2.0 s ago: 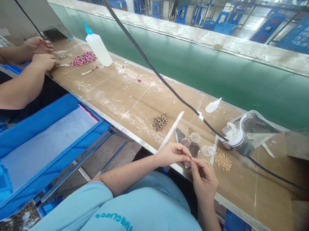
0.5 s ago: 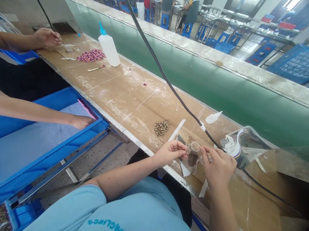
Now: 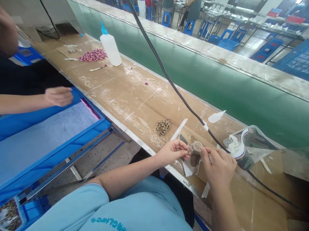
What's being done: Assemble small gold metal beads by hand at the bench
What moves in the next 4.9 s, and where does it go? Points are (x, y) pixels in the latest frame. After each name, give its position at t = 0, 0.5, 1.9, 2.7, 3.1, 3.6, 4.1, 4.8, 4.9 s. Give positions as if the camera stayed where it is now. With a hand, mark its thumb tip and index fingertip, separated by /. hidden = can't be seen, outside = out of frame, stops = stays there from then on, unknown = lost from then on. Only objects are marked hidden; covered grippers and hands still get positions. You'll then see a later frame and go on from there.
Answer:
thin applicator stick: (200, 148) (197, 153) (196, 154) (199, 148) (204, 154) (197, 154) (196, 154) (200, 152) (213, 162)
right hand: (204, 148)/(205, 151) (206, 154)/(203, 156) (203, 156)/(202, 156) (202, 148)/(203, 149) (210, 155)/(208, 156) (204, 156)/(201, 156) (203, 155)/(200, 157) (205, 157)/(204, 153) (217, 166)/(214, 165)

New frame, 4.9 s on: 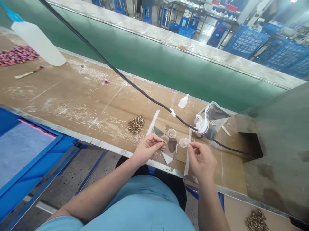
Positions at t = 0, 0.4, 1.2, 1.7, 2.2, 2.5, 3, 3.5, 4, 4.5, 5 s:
small gold metal bead piece: (165, 142) (172, 150) (173, 153) (177, 155) (176, 155) (175, 153) (174, 154) (174, 154) (174, 154) (174, 154) (171, 155)
left hand: (165, 143)/(160, 142) (172, 150)/(166, 149) (175, 154)/(169, 152) (180, 155)/(174, 154) (178, 154)/(171, 152) (177, 152)/(171, 151) (176, 152)/(170, 152) (176, 152)/(170, 151) (175, 153)/(170, 152) (175, 152)/(170, 152) (174, 153)/(167, 153)
right hand: (189, 145)/(188, 145) (202, 159)/(201, 161) (199, 154)/(198, 157) (185, 159)/(184, 160) (182, 158)/(179, 157) (183, 157)/(179, 156) (181, 157)/(179, 158) (181, 156)/(179, 156) (181, 157)/(178, 156) (180, 158)/(177, 156) (182, 157)/(180, 156)

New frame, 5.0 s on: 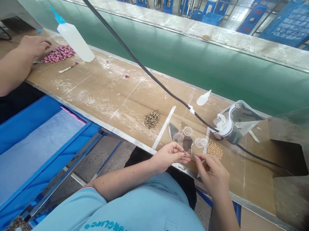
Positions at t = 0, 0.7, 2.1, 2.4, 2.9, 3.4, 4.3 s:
small gold metal bead piece: (186, 153) (182, 146) (185, 150) stops
left hand: (190, 153)/(182, 151) (185, 146)/(178, 145) (189, 151)/(182, 151) (189, 152)/(182, 152) (188, 152)/(182, 152) (189, 155)/(183, 154) (188, 152)/(182, 151)
right hand: (198, 157)/(195, 157) (192, 150)/(191, 151) (189, 154)/(188, 153) (189, 154)/(188, 152) (190, 153)/(188, 152) (190, 153)/(188, 153) (192, 155)/(189, 155)

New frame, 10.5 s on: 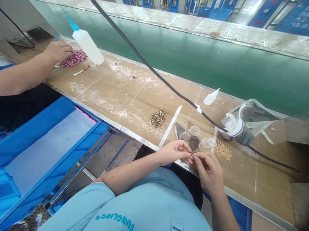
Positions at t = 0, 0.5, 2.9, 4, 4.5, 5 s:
left hand: (195, 154)/(190, 152) (195, 155)/(189, 152) (187, 153)/(184, 147) unknown

